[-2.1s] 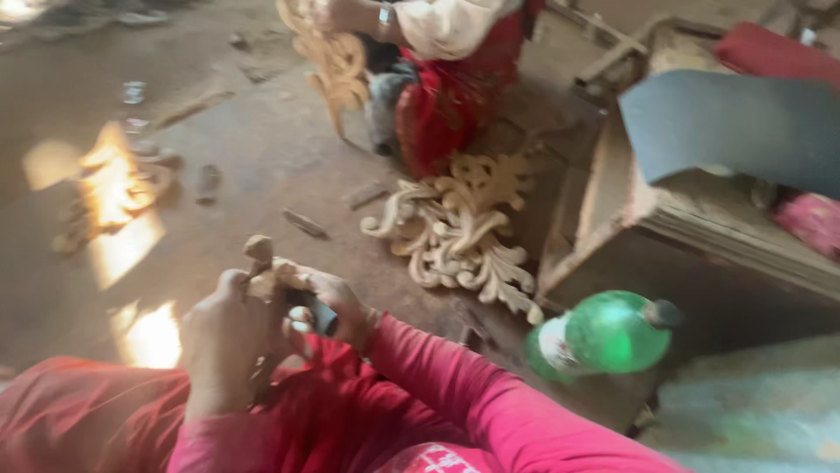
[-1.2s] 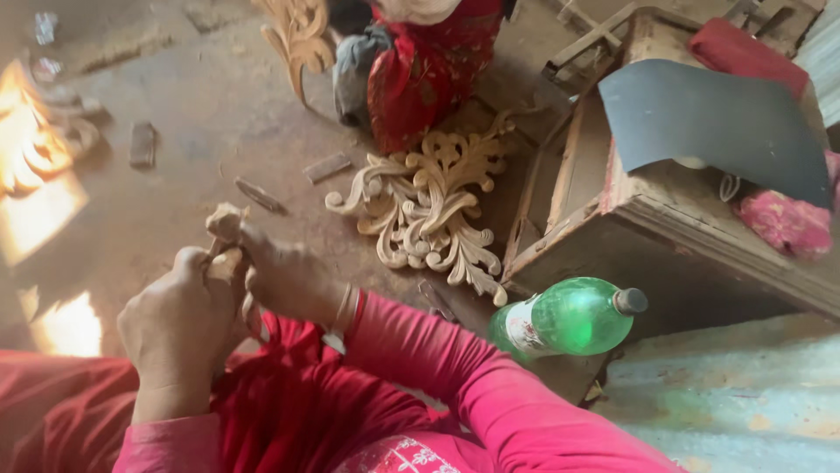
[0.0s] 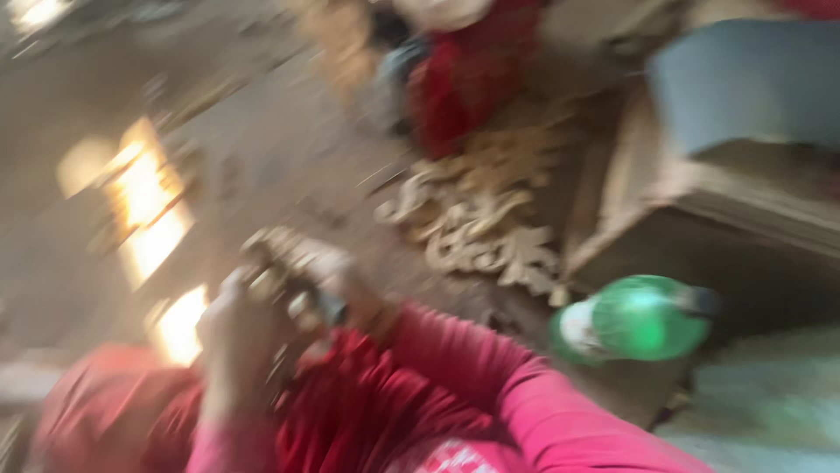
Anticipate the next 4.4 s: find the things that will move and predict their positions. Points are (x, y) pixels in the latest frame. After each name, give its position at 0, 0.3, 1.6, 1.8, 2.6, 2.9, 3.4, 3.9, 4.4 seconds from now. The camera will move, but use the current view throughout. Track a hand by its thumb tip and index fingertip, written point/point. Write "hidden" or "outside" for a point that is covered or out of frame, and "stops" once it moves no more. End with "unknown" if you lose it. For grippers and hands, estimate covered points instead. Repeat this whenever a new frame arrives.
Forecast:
carved wooden ornament: (272, 309) (288, 298) (296, 302) (296, 301) (302, 296) (299, 294) (281, 340) (281, 346) (279, 348)
folded dark sandpaper strip: (322, 302) (335, 300) (343, 299) (335, 295) (342, 298) (344, 298) (351, 292) stops
left hand: (282, 291)/(256, 267) (268, 289)/(268, 278) (282, 291)/(284, 280) (290, 291)/(283, 288) (299, 288)/(288, 295) (302, 294)/(288, 298) (302, 289)/(297, 289) stops
right hand: (295, 256)/(264, 241) (312, 270)/(287, 250) (329, 261)/(299, 243) (319, 298)/(296, 247) (324, 266)/(298, 242) (326, 259)/(298, 243) (322, 274)/(285, 251) (327, 255)/(293, 235) (338, 260)/(312, 242)

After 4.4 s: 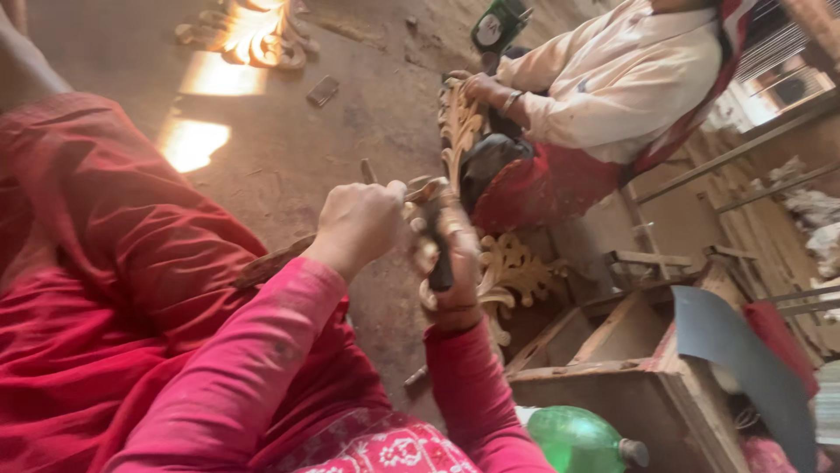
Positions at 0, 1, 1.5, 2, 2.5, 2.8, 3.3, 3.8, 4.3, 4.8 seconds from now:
carved wooden ornament: (328, 239) (325, 246) (336, 235) (340, 241) (336, 246) (340, 241) (336, 245) (353, 231) (350, 250) (350, 251)
folded dark sandpaper strip: (437, 250) (428, 259) (452, 216) (439, 189) (428, 183) (435, 173) (435, 177) (456, 170) (446, 167) (446, 163)
right hand: (449, 219)/(437, 190) (433, 215)/(418, 180) (453, 203)/(453, 168) (433, 203)/(435, 211) (429, 176)/(437, 185) (428, 181)/(427, 182) (428, 177)/(430, 182) (439, 179)/(447, 171) (435, 161)/(445, 163) (434, 161)/(435, 168)

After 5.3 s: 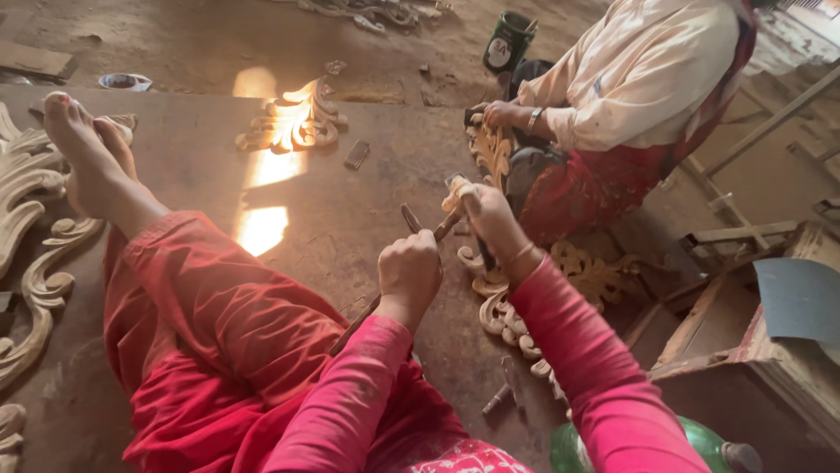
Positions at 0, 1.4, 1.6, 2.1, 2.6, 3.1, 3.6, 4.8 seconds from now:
carved wooden ornament: (394, 281) (420, 243) (419, 238) (416, 240) (431, 237) (420, 227) stops
folded dark sandpaper strip: (475, 230) (451, 257) (449, 263) (453, 219) (458, 207) (442, 205) (455, 219) (446, 228)
left hand: (430, 243)/(427, 248) (429, 237)/(420, 233) (424, 239)/(419, 225) (416, 246)/(419, 235) (429, 240)/(433, 229) (423, 234)/(428, 231) (412, 237)/(419, 225) (417, 243)/(426, 237)
right hand: (458, 184)/(450, 201) (445, 212)/(433, 215) (459, 226)/(448, 228) (447, 219)/(455, 197) (448, 201)/(449, 192) (439, 203)/(446, 191) (442, 209)/(440, 206) (426, 221)/(431, 216)

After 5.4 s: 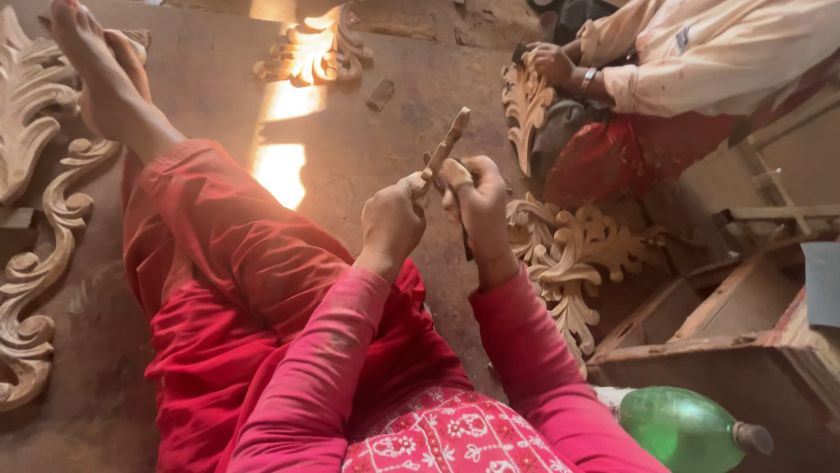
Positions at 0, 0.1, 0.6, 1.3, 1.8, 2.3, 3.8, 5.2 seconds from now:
carved wooden ornament: (420, 181) (419, 185) (417, 181) (422, 196) (417, 189) (425, 201) (425, 189) (388, 179)
folded dark sandpaper strip: (463, 223) (453, 221) (458, 205) (443, 189) (434, 199) (431, 213) (428, 163) (430, 207)
left hand: (418, 194)/(424, 180) (418, 195)/(426, 182) (415, 189)/(420, 173) (421, 200)/(427, 191) (419, 203)/(410, 203) (421, 207)/(417, 212) (420, 198)/(419, 197) (370, 199)/(366, 184)
right hand: (456, 173)/(455, 181) (434, 165)/(439, 179) (452, 180)/(454, 185) (438, 186)/(439, 174) (423, 207)/(434, 182) (433, 210)/(428, 181) (445, 186)/(430, 148) (441, 223)/(436, 203)

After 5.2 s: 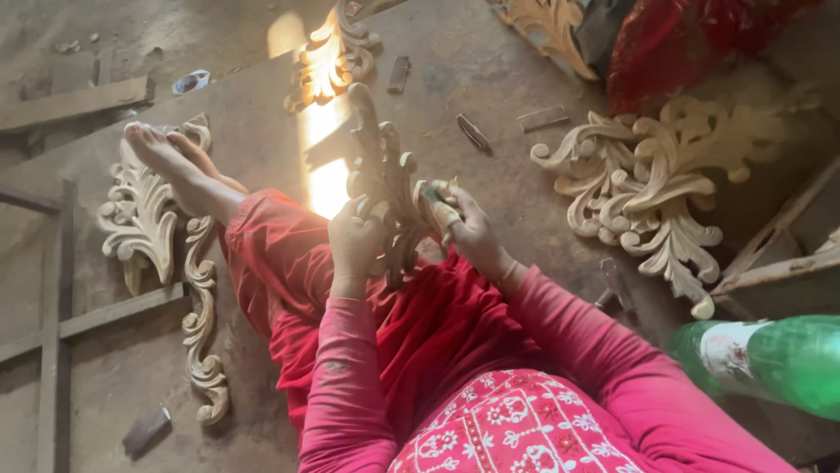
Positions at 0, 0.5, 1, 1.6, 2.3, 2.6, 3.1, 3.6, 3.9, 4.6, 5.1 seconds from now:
carved wooden ornament: (383, 184) (397, 186) (406, 182) (396, 179) (406, 187) (416, 172) (416, 182) (390, 169) (396, 162) (404, 165) (386, 173)
folded dark sandpaper strip: (430, 197) (426, 169) (428, 173) (416, 161) (436, 160) (436, 145) (436, 149) (433, 190) (433, 180) (434, 207) (431, 244)
left hand: (371, 210)/(366, 195) (391, 212)/(389, 208) (400, 209)/(395, 212) (397, 205)/(390, 209) (394, 217)/(396, 206) (401, 206)/(401, 200) (408, 204)/(389, 180) (398, 179)/(373, 145) (409, 187)/(410, 172) (415, 190)/(416, 176) (402, 195)/(398, 184)
right hand: (445, 211)/(438, 190) (418, 170)/(422, 168) (425, 166)/(431, 161) (409, 170)/(408, 177) (424, 154)/(435, 159) (429, 144)/(429, 154) (430, 151)/(434, 151) (426, 206)/(440, 168) (436, 200)/(437, 170) (424, 215)/(418, 189) (420, 215)/(407, 204)

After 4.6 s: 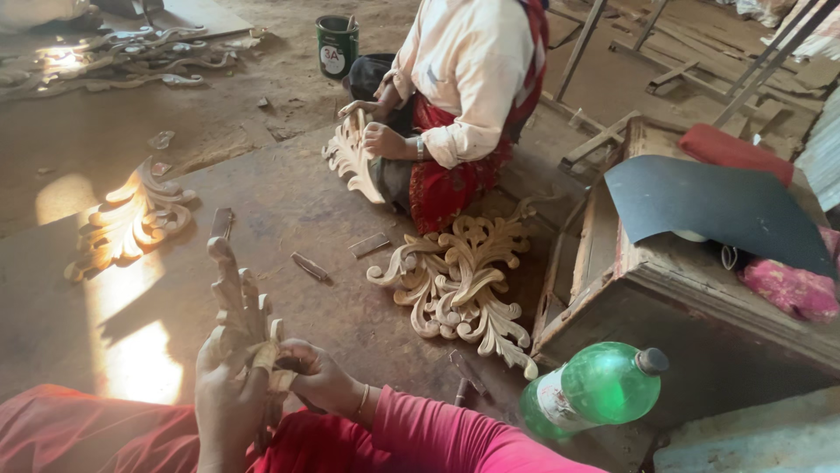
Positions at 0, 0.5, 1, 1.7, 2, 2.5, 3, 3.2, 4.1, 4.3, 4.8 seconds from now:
carved wooden ornament: (245, 335) (227, 349) (233, 356) (257, 355) (254, 338) (252, 339) (250, 345) (253, 338) (258, 324) (257, 334) (254, 341)
folded dark sandpaper strip: (289, 364) (294, 405) (285, 323) (301, 298) (303, 289) (295, 309) (305, 347) (281, 311) (281, 307) (278, 302) (304, 311)
left hand: (263, 356)/(262, 341) (250, 366)/(242, 355) (240, 375)/(207, 340) (259, 367)/(233, 330) (260, 340)/(252, 321) (256, 343)/(245, 320) (255, 352)/(237, 323) (253, 352)/(244, 317) (258, 340)/(248, 322) stops
right hand: (279, 377)/(267, 352) (275, 379)/(258, 371) (279, 331)/(282, 316) (274, 315)/(263, 309) (267, 310)/(266, 307) (270, 312)/(264, 305) (266, 327)/(265, 323) (279, 309)/(275, 295) (266, 301)/(280, 301) (265, 315)/(272, 321) (267, 311)/(277, 305)

